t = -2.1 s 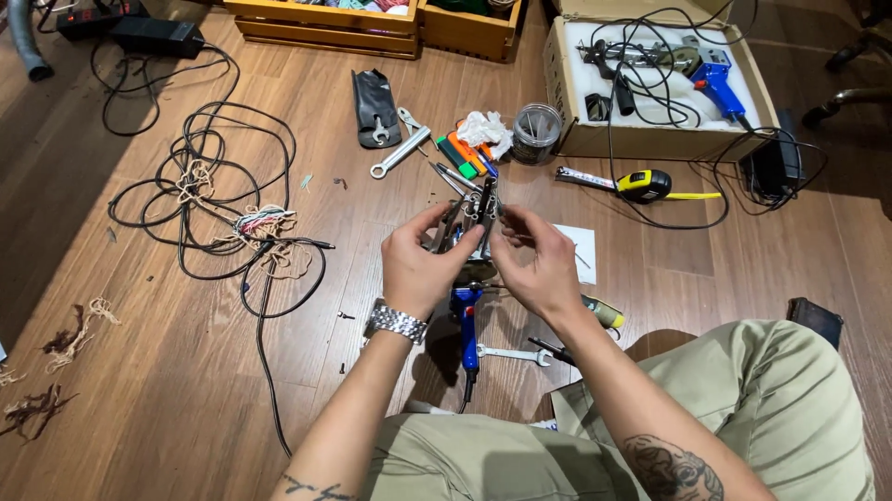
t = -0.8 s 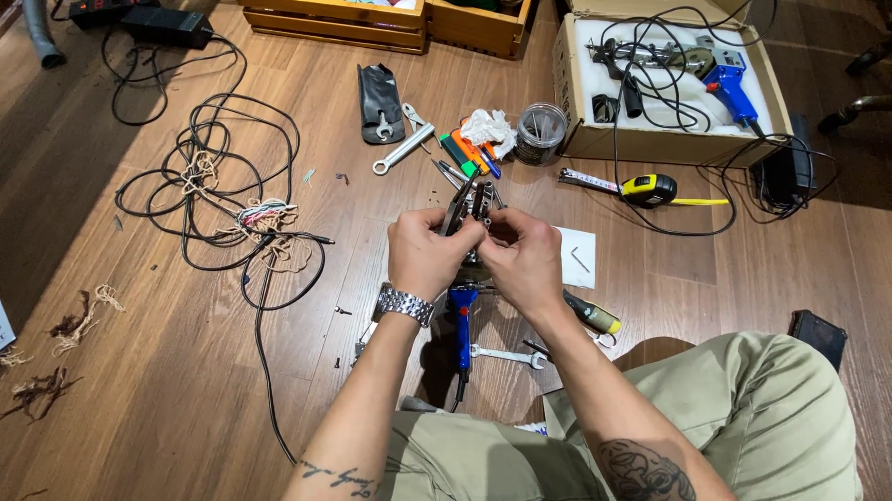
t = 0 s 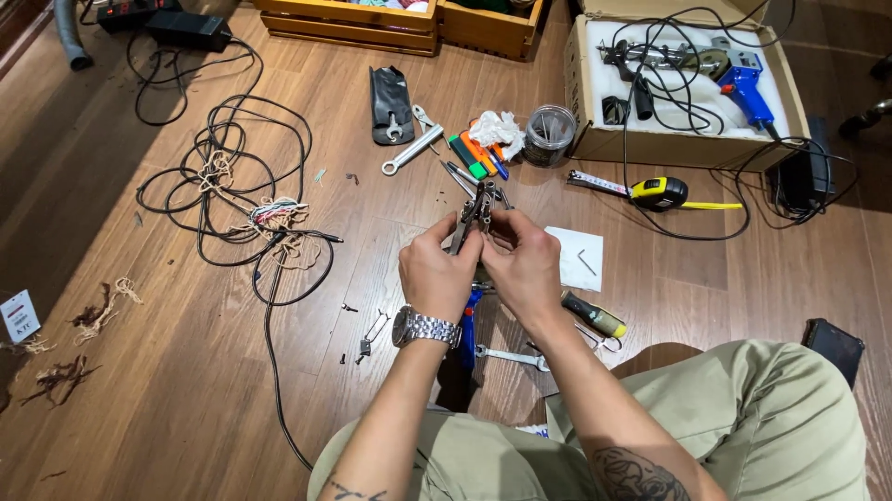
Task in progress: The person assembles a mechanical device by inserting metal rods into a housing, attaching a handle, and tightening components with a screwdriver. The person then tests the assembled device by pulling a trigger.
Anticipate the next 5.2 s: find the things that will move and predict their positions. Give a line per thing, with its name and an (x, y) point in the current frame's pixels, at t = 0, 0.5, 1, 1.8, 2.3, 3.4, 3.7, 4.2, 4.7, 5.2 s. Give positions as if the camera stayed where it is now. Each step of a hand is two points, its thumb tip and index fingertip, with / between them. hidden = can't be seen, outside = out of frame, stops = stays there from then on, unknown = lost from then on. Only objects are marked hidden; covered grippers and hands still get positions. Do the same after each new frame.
blue-handled tufting gun: (475, 287) (474, 289) (469, 285) (458, 278) stops
metal slider and scissor assembly: (466, 224) (463, 222) (464, 222) (409, 226) (443, 211) (487, 203) stops
left hand: (473, 229)/(454, 217) (475, 232)/(464, 222) (475, 232)/(470, 227) (397, 225)/(425, 200) (475, 223)/(445, 185) (463, 228)/(466, 203) (469, 222)/(467, 200) (469, 221)/(469, 203) (467, 223)/(466, 201) (475, 243)/(473, 203)
right hand: (476, 232)/(487, 210) (475, 233)/(482, 223) (479, 231)/(488, 225) (495, 243)/(510, 216) (474, 258)/(483, 222) (490, 230)/(490, 203) (495, 228)/(492, 204) (496, 229)/(492, 207) (492, 227)/(485, 205) (495, 228)/(485, 209)

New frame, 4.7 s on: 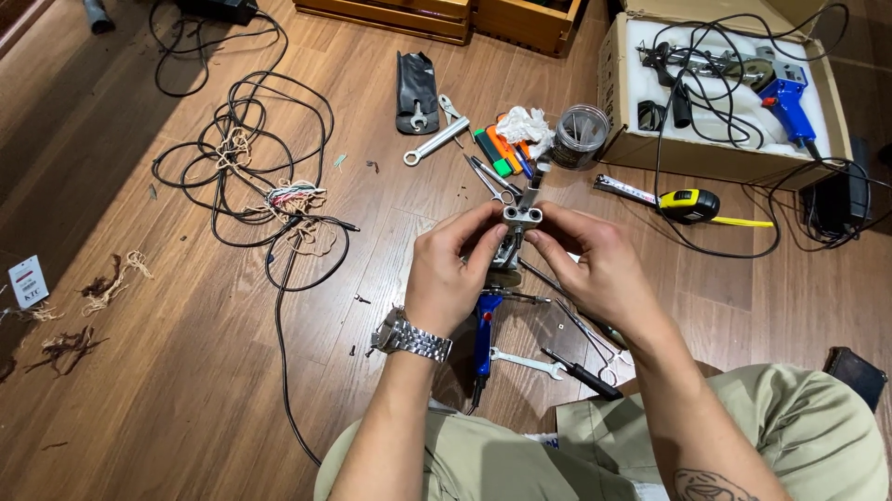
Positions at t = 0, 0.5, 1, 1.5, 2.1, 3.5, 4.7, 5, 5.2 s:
left hand: (502, 227)/(503, 203) (505, 246)/(508, 206) (503, 248)/(505, 206) (506, 250)/(508, 206) (505, 249)/(508, 211) (507, 253)/(506, 209) (508, 251)/(506, 207) (509, 250)/(508, 210) (531, 255)/(506, 201)
right hand: (529, 232)/(523, 209) (532, 234)/(522, 213) (530, 236)/(523, 216) (529, 237)/(529, 214) (532, 234)/(524, 213) (524, 250)/(539, 202) (527, 247)/(535, 213) (528, 248)/(535, 215) (533, 252)/(557, 204)

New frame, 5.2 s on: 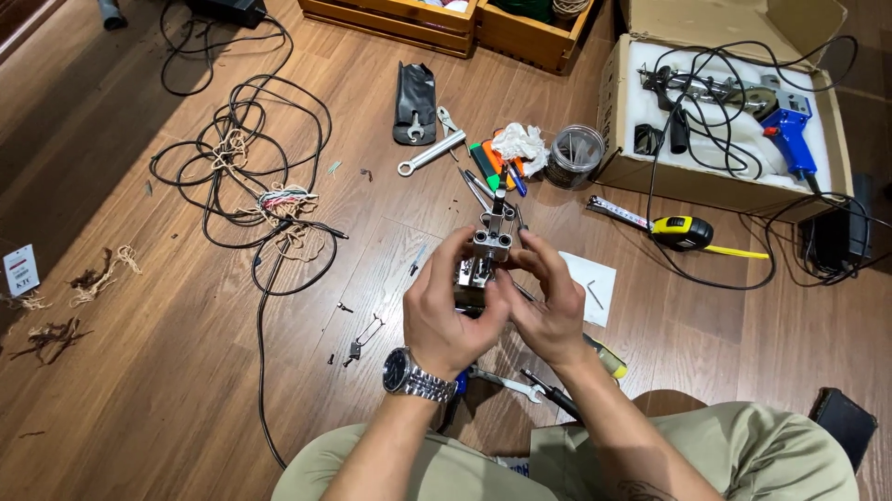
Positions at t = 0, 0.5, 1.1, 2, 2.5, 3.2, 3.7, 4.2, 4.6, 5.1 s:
metal slider and scissor assembly: (493, 234) (495, 227) (510, 254) (526, 273) (533, 264) (586, 263) (553, 294) (566, 297) (569, 318) (515, 358)
left hand: (494, 282)/(473, 225) (509, 255)/(477, 230) (488, 269)/(472, 223) (478, 283)/(479, 260) (506, 289)/(484, 239) (476, 285)/(443, 217) (446, 316)/(437, 274) (421, 292)/(422, 284) (382, 244)/(378, 232) (342, 318)/(352, 315)
right hand: (505, 275)/(528, 230) (505, 275)/(519, 232) (549, 269)/(552, 242) (520, 286)/(532, 256) (543, 271)/(550, 244) (602, 257)/(580, 246) (524, 294)/(520, 301) (542, 291)/(530, 297) (556, 298)/(542, 312) (475, 371)/(474, 362)

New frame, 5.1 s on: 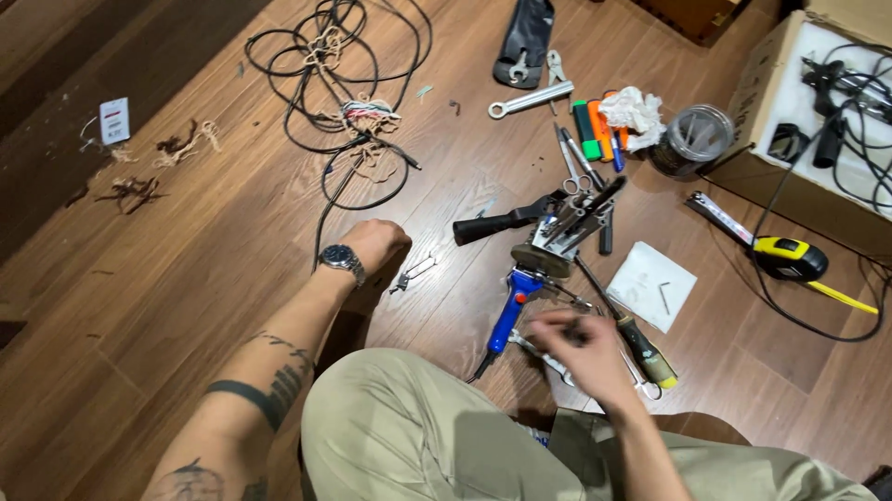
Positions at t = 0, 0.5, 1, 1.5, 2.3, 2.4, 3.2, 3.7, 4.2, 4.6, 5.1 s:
metal slider and scissor assembly: (574, 331) (426, 262) (414, 267) (407, 265) (398, 270) (399, 269) (444, 300) (695, 283) (690, 268) (687, 264) (699, 287)
small metal block with wire spring: (410, 276) (410, 276) (403, 278) (399, 275) (409, 259) (410, 259) (455, 285) (538, 288) (611, 291) (666, 293) (679, 295)
left hand: (398, 244)/(407, 245) (376, 254)/(381, 251) (389, 279)/(395, 269) (388, 284)/(397, 274) (391, 291)/(393, 284) (394, 293)/(396, 286) (396, 277)/(397, 270) (443, 306)/(441, 295) (653, 288)/(650, 280) (646, 268)/(644, 260) (591, 336)/(589, 333)
right hand: (528, 332)/(528, 323) (421, 272)/(420, 258) (428, 272)/(427, 260) (400, 279)/(407, 272) (416, 281)/(418, 276) (417, 281)/(419, 276) (441, 315)/(453, 301) (655, 305)/(669, 297) (661, 293)/(673, 288) (673, 281)/(677, 288) (685, 296)/(685, 313)

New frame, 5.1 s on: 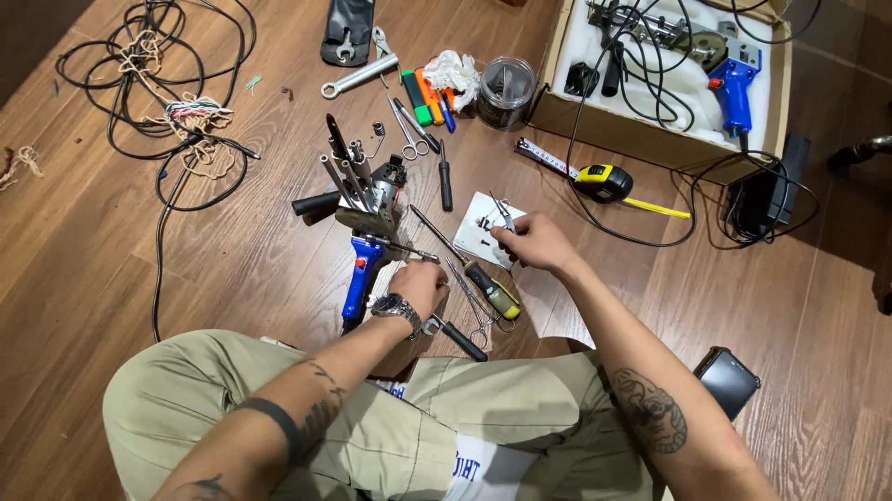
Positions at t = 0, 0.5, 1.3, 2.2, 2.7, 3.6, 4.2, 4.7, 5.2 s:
metal slider and scissor assembly: (509, 223) (541, 231) (467, 278) (559, 212) (534, 176) (534, 179) (536, 191) (441, 220) (402, 262)
black side handle with clamp: (318, 206) (318, 206) (318, 206) (318, 206) (318, 206) (318, 206) (318, 206) (320, 204) (353, 191)
silver open-end wrench: (429, 326) (429, 326) (414, 325) (460, 244) (471, 169) (472, 156) stops
small black screwdriver: (459, 338) (459, 338) (459, 338) (530, 235) (524, 203) (512, 173) stops
left hand: (445, 289)/(446, 287) (462, 274)/(454, 271) (399, 327)/(398, 313) (467, 240)/(461, 231) (473, 176)/(464, 163) (434, 245)/(430, 245) (490, 244)/(482, 251) (316, 231)/(314, 221) (338, 200)/(337, 189)
right hand: (497, 233)/(504, 249) (527, 238)/(532, 240) (455, 303)/(466, 300) (529, 237)/(548, 228) (522, 202)/(530, 194) (516, 198)/(523, 199) (517, 206)/(523, 209) (422, 228)/(432, 255) (395, 248)/(381, 260)

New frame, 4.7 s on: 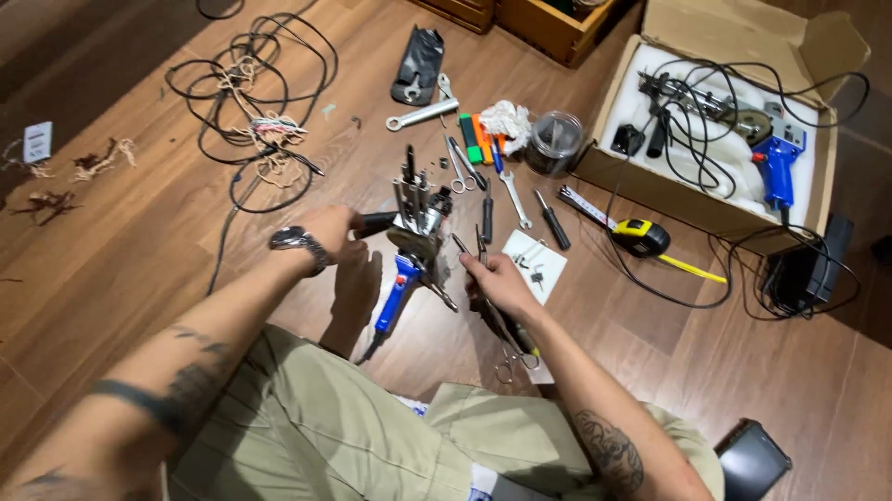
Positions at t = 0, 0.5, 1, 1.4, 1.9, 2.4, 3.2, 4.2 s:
metal slider and scissor assembly: (481, 252) (439, 286) (419, 292) (438, 298) (465, 294) (480, 274) (468, 181) (577, 272)
black side handle with clamp: (371, 223) (398, 216) (380, 184) (366, 168) (358, 166) stops
left hand: (364, 247)/(363, 238) (384, 222)/(383, 212) (365, 193)/(358, 193) (352, 173)/(347, 175) (383, 225)/(379, 213) (383, 210)/(388, 213) (435, 167)/(438, 164) (509, 264)/(509, 265)
right hand: (462, 257)/(468, 283) (434, 272)/(419, 282) (389, 281)/(403, 290) (417, 283)/(413, 302) (443, 277)/(433, 291) (456, 257)/(449, 273) (435, 187)/(443, 183) (554, 270)/(557, 273)

